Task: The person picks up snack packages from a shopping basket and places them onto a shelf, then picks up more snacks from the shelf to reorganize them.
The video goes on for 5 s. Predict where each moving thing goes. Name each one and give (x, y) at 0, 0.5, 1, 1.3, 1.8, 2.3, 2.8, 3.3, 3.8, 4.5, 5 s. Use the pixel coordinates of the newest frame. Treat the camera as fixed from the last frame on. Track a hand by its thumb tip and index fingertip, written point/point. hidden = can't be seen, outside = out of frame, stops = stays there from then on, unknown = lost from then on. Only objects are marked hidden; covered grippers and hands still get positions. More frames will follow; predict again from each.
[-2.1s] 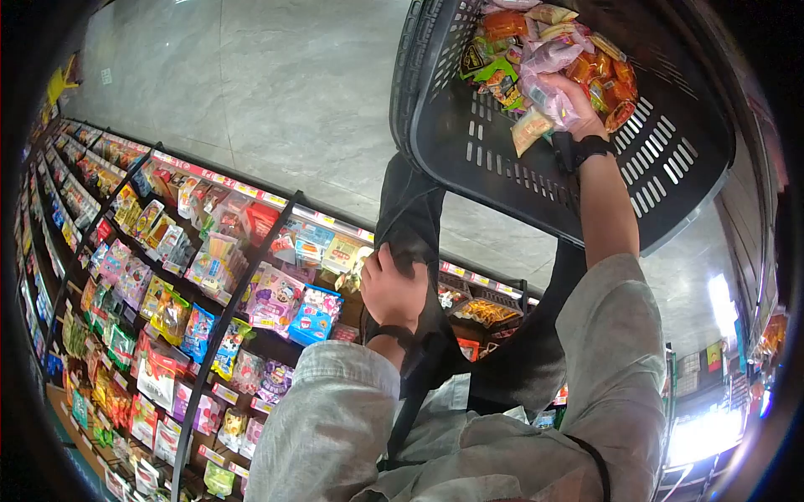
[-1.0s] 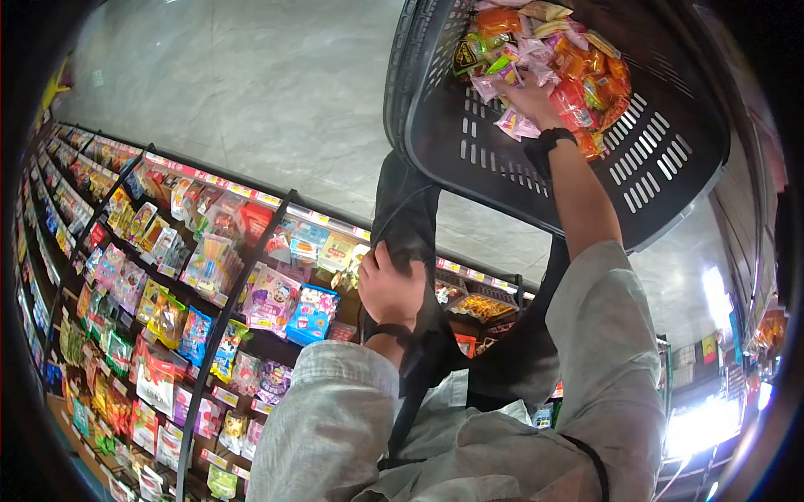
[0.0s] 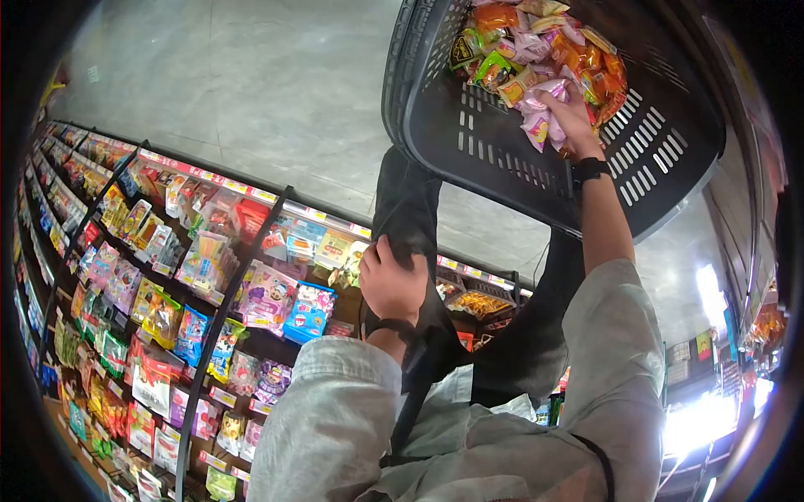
yellow snack packet: (516, 87) hidden hidden hidden hidden hidden (490, 78) (587, 385) outside outside outside
bunch of pink snack packets: (541, 113) (521, 108) (513, 102) (515, 104) (512, 101) (505, 99) (526, 107) (613, 414) outside outside outside
left hand: (411, 255)/(384, 238) (410, 251)/(384, 234) (410, 252)/(383, 236) (412, 253)/(385, 238) (412, 255)/(384, 240) (413, 260)/(384, 243) (416, 260)/(387, 244) (419, 227)/(380, 211) (355, 280)/(344, 245) outside outside
right hand: (535, 91)/(551, 82) (505, 91)/(525, 70) (496, 78)/(530, 67) (501, 80)/(535, 67) (494, 81)/(526, 65) (490, 77)/(526, 60) (514, 80)/(530, 64) (590, 420)/(635, 404) outside outside outside

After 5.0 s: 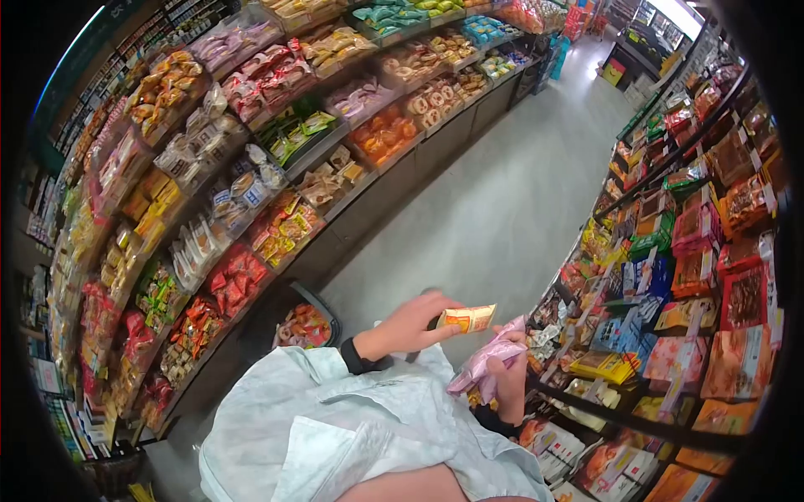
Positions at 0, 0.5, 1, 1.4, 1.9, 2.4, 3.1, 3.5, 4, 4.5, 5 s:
yellow snack packet: (469, 319) (481, 189) (477, 101) (462, 79) (385, 43) (360, 31) stops
bunch of pink snack packets: (489, 359) (507, 210) (510, 107) (493, 76) (423, 35) (416, 28) (454, 41) (487, 52) (476, 59) (444, 61) (435, 59)
pink snack packet: hidden hidden hidden hidden hidden hidden (443, 27) (463, 33) (443, 57) (382, 69) (379, 65)
left hand: (457, 331)/(461, 309) (472, 195)/(470, 183) (479, 101)/(468, 100) (471, 79)/(457, 82) (392, 39)/(384, 46) (380, 35)/(370, 36) (446, 43)/(441, 39) (459, 44)/(455, 46) (435, 70)/(430, 76) (381, 80)/(377, 86) (391, 81)/(381, 83)
right hand: (487, 361)/(502, 339) (505, 212)/(509, 192) (510, 108)/(502, 99) (493, 78)/(483, 74) (422, 38)/(414, 33) (413, 31)/(409, 27) (447, 37)/(444, 34) (482, 48)/(474, 46) (475, 61)/(460, 56) (441, 64)/(432, 60) (431, 61)/(428, 57)

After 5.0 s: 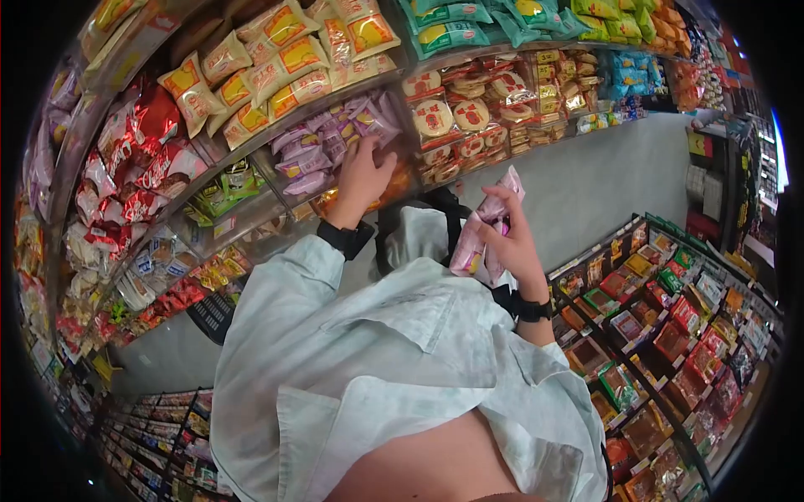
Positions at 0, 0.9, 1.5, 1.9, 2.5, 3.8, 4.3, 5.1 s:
bunch of pink snack packets: (487, 226) (467, 152) (502, 168) (501, 198) (482, 186) (464, 206) (362, 116) (369, 115)
pink snack packet: hidden (402, 178) (352, 122) (365, 115) (367, 120) (367, 120) hidden hidden
pink snack packet: hidden hidden hidden hidden (448, 148) (351, 130) (351, 130) hidden
left hand: (392, 156)/(376, 139) (403, 193)/(383, 178) (359, 133)/(341, 124) (369, 130)/(352, 121) (458, 184)/(438, 150) (395, 164)/(382, 142) (341, 197)/(314, 171) (373, 143)/(369, 139)
right hand: (477, 226)/(485, 192) (459, 177)/(447, 152) (484, 182)/(481, 158) (481, 205)/(482, 180) (470, 198)/(468, 132) (464, 207)/(468, 178) (343, 136)/(350, 111) (550, 261)/(546, 266)

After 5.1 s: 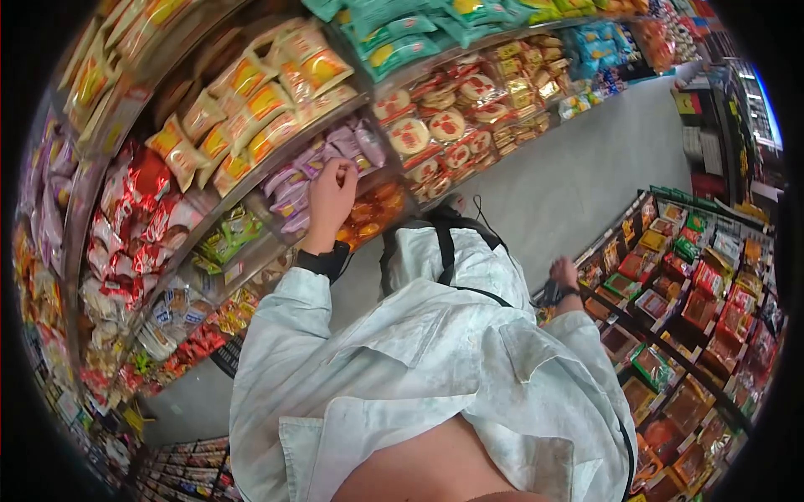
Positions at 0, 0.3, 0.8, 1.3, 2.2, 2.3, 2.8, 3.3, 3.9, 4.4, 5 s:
left hand: (353, 171)/(350, 167) (388, 165)/(385, 164) (397, 327)/(396, 325) (459, 389)/(464, 391) (414, 411)/(420, 409) (421, 411)/(427, 409) (345, 432)/(350, 428) (277, 413)/(280, 411) (271, 395)/(268, 395) stops
right hand: (559, 256)/(556, 261) (531, 290)/(526, 292) (559, 223)/(557, 225) (504, 276)/(501, 270) (370, 345)/(362, 342) (364, 332)/(359, 329) (266, 383)/(268, 379) (297, 351)/(300, 351) (249, 345)/(253, 341) (249, 329)/(240, 318) (256, 327)/(245, 311)

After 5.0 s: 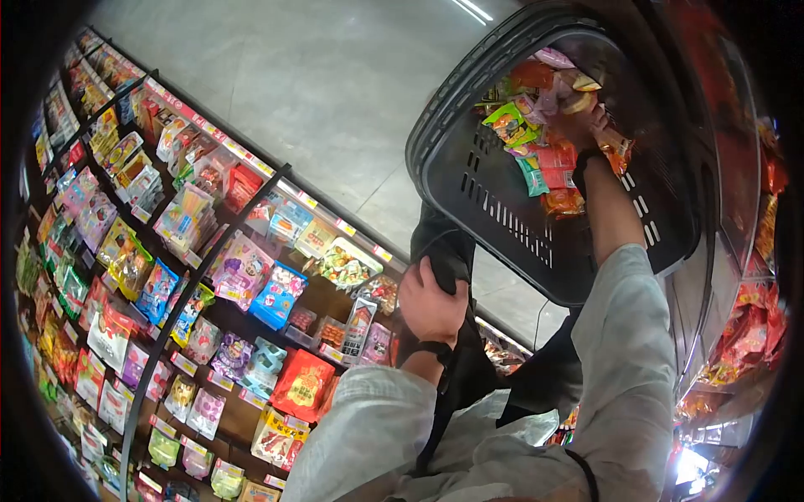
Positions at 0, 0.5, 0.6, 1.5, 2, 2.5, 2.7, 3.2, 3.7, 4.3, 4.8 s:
bunch of pink snack packets: hidden hidden hidden (515, 87) (508, 75) (494, 85) (448, 86) (455, 58) stops
left hand: (457, 281)/(425, 259) (461, 278)/(429, 255) (461, 276)/(428, 253) (448, 277)/(416, 256) (445, 274)/(411, 253) (444, 271)/(411, 249) (442, 271)/(410, 250) (436, 273)/(404, 251) stops
right hand: (552, 115)/(592, 96) (550, 135)/(568, 113) (549, 139)/(563, 115) (502, 102)/(528, 67) (501, 94)/(515, 63) (483, 101)/(495, 76) (476, 113)/(454, 85) (474, 77)/(455, 58) (481, 87)/(472, 57) (479, 91)/(466, 60) (478, 93)/(461, 41)

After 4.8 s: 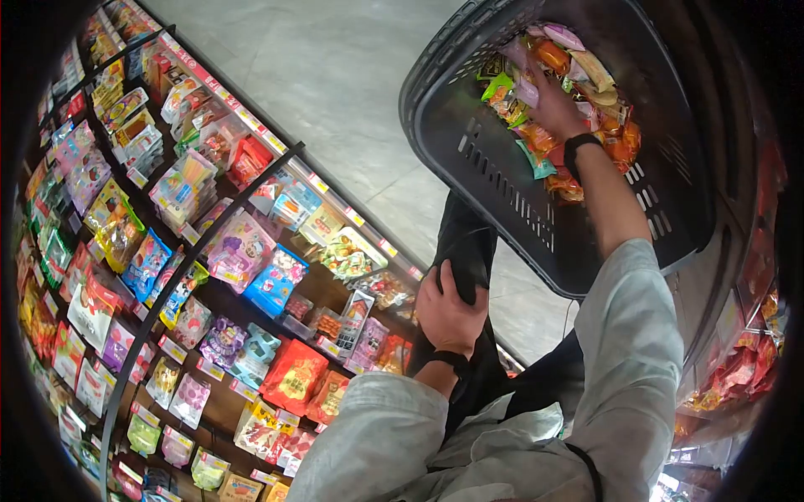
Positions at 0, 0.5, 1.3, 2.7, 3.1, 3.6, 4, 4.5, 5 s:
bunch of pink snack packets: (523, 72) (510, 53) (619, 155) outside outside outside outside outside (650, 494)
orange snack packet: hidden (501, 105) (616, 242) outside outside outside outside outside (626, 500)
left hand: (476, 285)/(446, 262) (469, 281)/(439, 255) (485, 280)/(456, 255) outside outside outside outside outside/(623, 496) (656, 497)/(656, 490)
right hand: (533, 110)/(529, 56) (497, 80)/(532, 47) (610, 183)/(622, 135) outside outside outside outside outside (641, 498)/(646, 492)

